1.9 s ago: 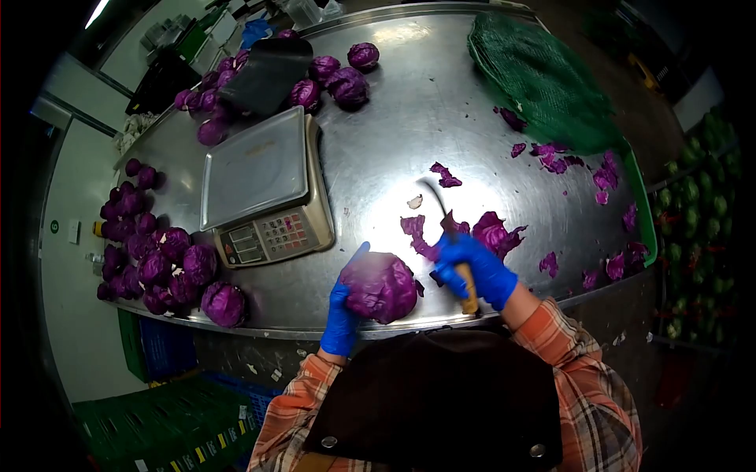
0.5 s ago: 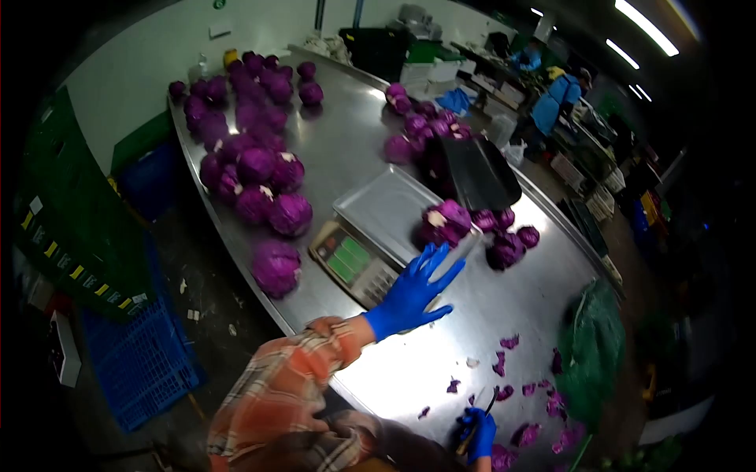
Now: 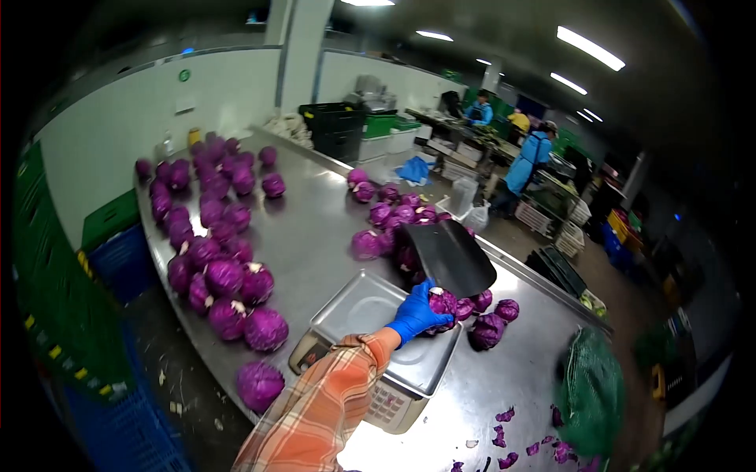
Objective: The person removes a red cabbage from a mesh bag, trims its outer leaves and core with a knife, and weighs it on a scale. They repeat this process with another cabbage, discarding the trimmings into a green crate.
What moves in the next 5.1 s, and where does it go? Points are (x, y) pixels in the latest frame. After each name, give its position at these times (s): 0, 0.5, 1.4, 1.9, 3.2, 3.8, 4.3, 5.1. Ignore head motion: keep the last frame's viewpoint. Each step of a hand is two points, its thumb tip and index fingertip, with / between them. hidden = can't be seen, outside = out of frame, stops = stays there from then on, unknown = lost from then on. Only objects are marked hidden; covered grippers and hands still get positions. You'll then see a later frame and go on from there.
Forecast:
curved knife with wooden handle: hidden hidden outside (381, 460) (275, 258) (243, 195) (266, 188) (300, 178)
trimmed red cabbage: hidden hidden (272, 203) (279, 193) (279, 193) (279, 193) (279, 193) (289, 204)
pile of red cabbages: (219, 277) (219, 277) (219, 277) (219, 277) (217, 258) (208, 202) (212, 171) (201, 184)
round red cabbage: (273, 185) (273, 185) (273, 185) (273, 185) (273, 185) (273, 185) (273, 185) (281, 168)
round red cabbage: hidden hidden hidden hidden (249, 200) (243, 160) (243, 160) (257, 187)
round red cabbage: hidden hidden hidden hidden (249, 229) (256, 188) (254, 189) (253, 203)
round red cabbage: hidden hidden hidden hidden (243, 212) (260, 178) stops

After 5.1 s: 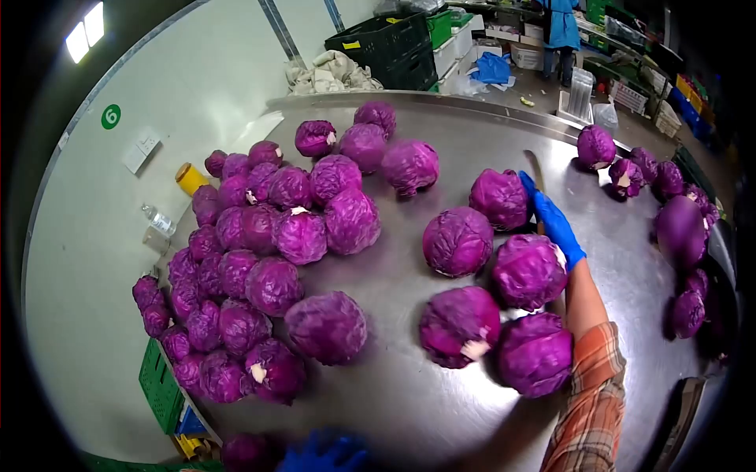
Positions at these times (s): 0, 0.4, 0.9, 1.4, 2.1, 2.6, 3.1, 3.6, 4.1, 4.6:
curved knife with wooden handle: (537, 198) (442, 231) (402, 272) outside hidden hidden hidden hidden hidden hidden
trimmed red cabbage: (528, 270) (415, 317) (319, 286) (319, 286) hidden hidden hidden hidden hidden hidden
round red cabbage: (501, 198) (392, 224) (353, 246) (343, 275) hidden hidden hidden hidden hidden hidden
round red cabbage: (535, 353) (400, 402) (313, 364) (310, 374) hidden hidden hidden hidden hidden hidden
round red cabbage: (459, 326) (349, 359) (306, 402) (306, 402) hidden hidden hidden hidden hidden hidden
round red cabbage: (457, 241) (343, 280) (265, 283) (265, 283) hidden hidden hidden hidden hidden hidden
left hand: outside/(362, 457) (302, 469)/(286, 423) outside outside unknown
right hand: (545, 189)/(530, 178) (439, 224)/(433, 207) (395, 261)/(405, 236) (522, 469)/(505, 457) unknown

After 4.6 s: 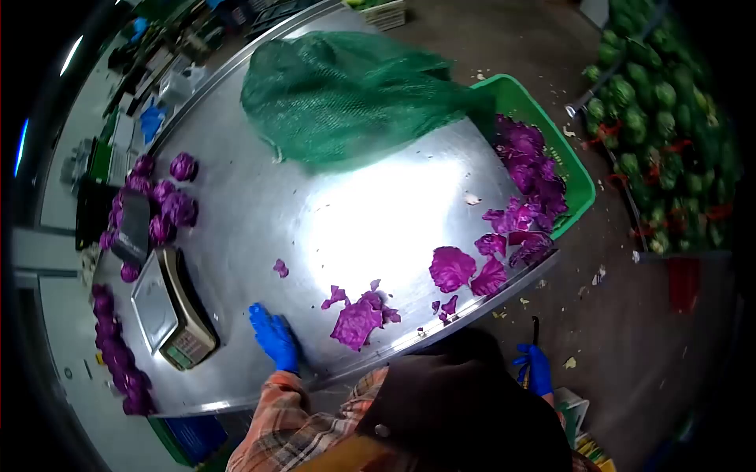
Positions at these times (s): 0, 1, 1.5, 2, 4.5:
curved knife with wooden handle: (532, 352) (601, 260) (579, 212) (510, 205) hidden
left hand: (275, 313)/(256, 302) (402, 305)/(398, 314) (378, 225)/(365, 216) (413, 94)/(411, 82) (391, 319)/(362, 304)
right hand: (532, 348)/(520, 348) (598, 252)/(590, 258) (572, 192)/(568, 191) (514, 216)/(504, 211) (532, 116)/(532, 121)

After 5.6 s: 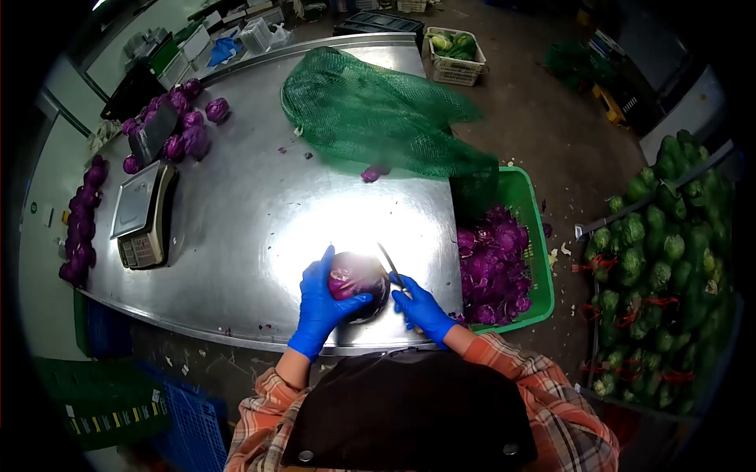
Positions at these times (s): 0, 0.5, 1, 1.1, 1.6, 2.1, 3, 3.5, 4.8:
curved knife with wooden handle: (397, 278) (387, 278) (390, 270) (391, 270) (407, 273) (422, 276) (404, 283) (401, 280) (438, 293)
large dark red cabbage: (357, 286) (353, 272) (358, 269) (359, 268) (351, 261) (321, 293) (361, 270) (357, 279) (355, 289)
left hand: (365, 298)/(327, 246) (362, 264)/(333, 235) (366, 264)/(331, 240) (370, 265)/(331, 241) (353, 248)/(333, 236) (295, 288)/(304, 284) (343, 255)/(336, 242) (346, 255)/(350, 238) (343, 276)/(344, 255)
right hand: (392, 298)/(395, 281) (391, 290)/(390, 275) (397, 282)/(398, 274) (399, 280)/(400, 273) (388, 264)/(387, 261) (434, 291)/(435, 287) (417, 295)/(420, 290) (420, 288)/(420, 282) (449, 304)/(443, 297)

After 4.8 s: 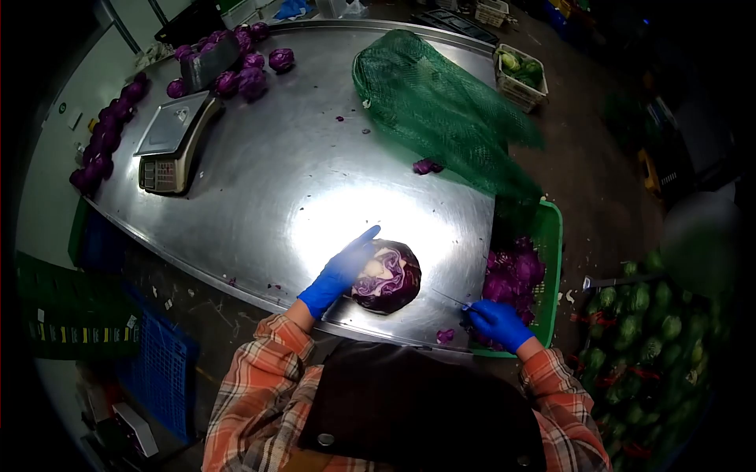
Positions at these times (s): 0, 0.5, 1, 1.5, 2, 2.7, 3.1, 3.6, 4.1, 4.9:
curved knife with wooden handle: (458, 302) (462, 296) (472, 293) (458, 273) (459, 252) (455, 249) (454, 248) (461, 248) (456, 223) (466, 242)
large dark red cabbage: (384, 276) (388, 282) (390, 278) (430, 289) (433, 294) (432, 288) (433, 285) (428, 295) (422, 290) (431, 296)
peeled outer cabbage leaves: hidden hidden hidden hidden hidden hidden hidden hidden (439, 243) (491, 207)
left hand: (377, 259)/(382, 239) (385, 250)/(398, 236) (379, 250)/(388, 236) (432, 294)/(410, 245) (433, 310)/(414, 251) (433, 294)/(409, 251) (436, 292)/(402, 258) (429, 302)/(406, 254) (416, 300)/(394, 261) (434, 307)/(411, 259)
right hand: (466, 316)/(462, 307) (475, 310)/(471, 305) (475, 309)/(470, 304) (459, 287)/(461, 261) (466, 265)/(467, 258) (459, 290)/(464, 268) (458, 263)/(454, 267) (445, 277)/(450, 254) (450, 240)/(451, 247) (459, 287)/(456, 274)

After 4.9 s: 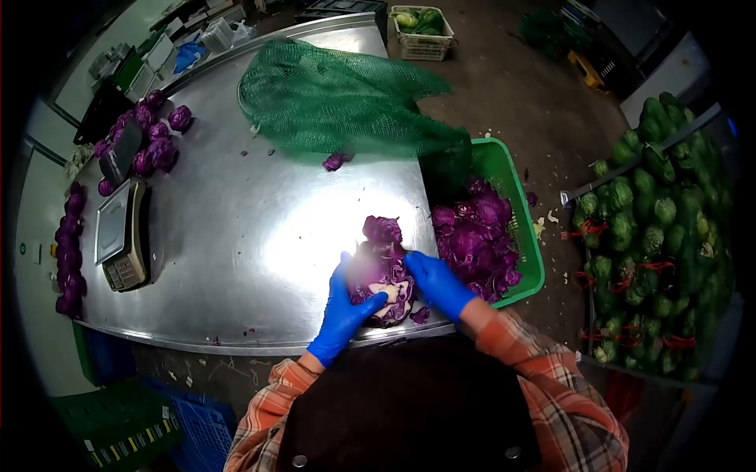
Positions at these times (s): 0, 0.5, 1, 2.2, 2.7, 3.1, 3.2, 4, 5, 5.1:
curved knife with wooden handle: (396, 218) (406, 229) hidden hidden (388, 207) (387, 195) (392, 192) (432, 229) (409, 245) (408, 242)
large dark red cabbage: (380, 287) (366, 254) (382, 253) (385, 252) (393, 243) (396, 259) (397, 260) (396, 255) (367, 261) (367, 260)
left hand: (383, 297)/(347, 258) (366, 269)/(331, 252) (397, 260)/(346, 218) (401, 269)/(347, 223) (410, 267)/(360, 222) (410, 290)/(370, 228) (408, 291)/(372, 226) (423, 282)/(374, 234) (361, 245)/(338, 232) (360, 244)/(339, 229)
right hand: (405, 267)/(400, 254) (396, 235)/(387, 226) (409, 245)/(408, 215) (406, 243)/(407, 207) (398, 220)/(401, 208) (391, 211)/(401, 189) (399, 212)/(406, 192) (418, 247)/(424, 233) (395, 264)/(403, 229) (395, 260)/(399, 229)

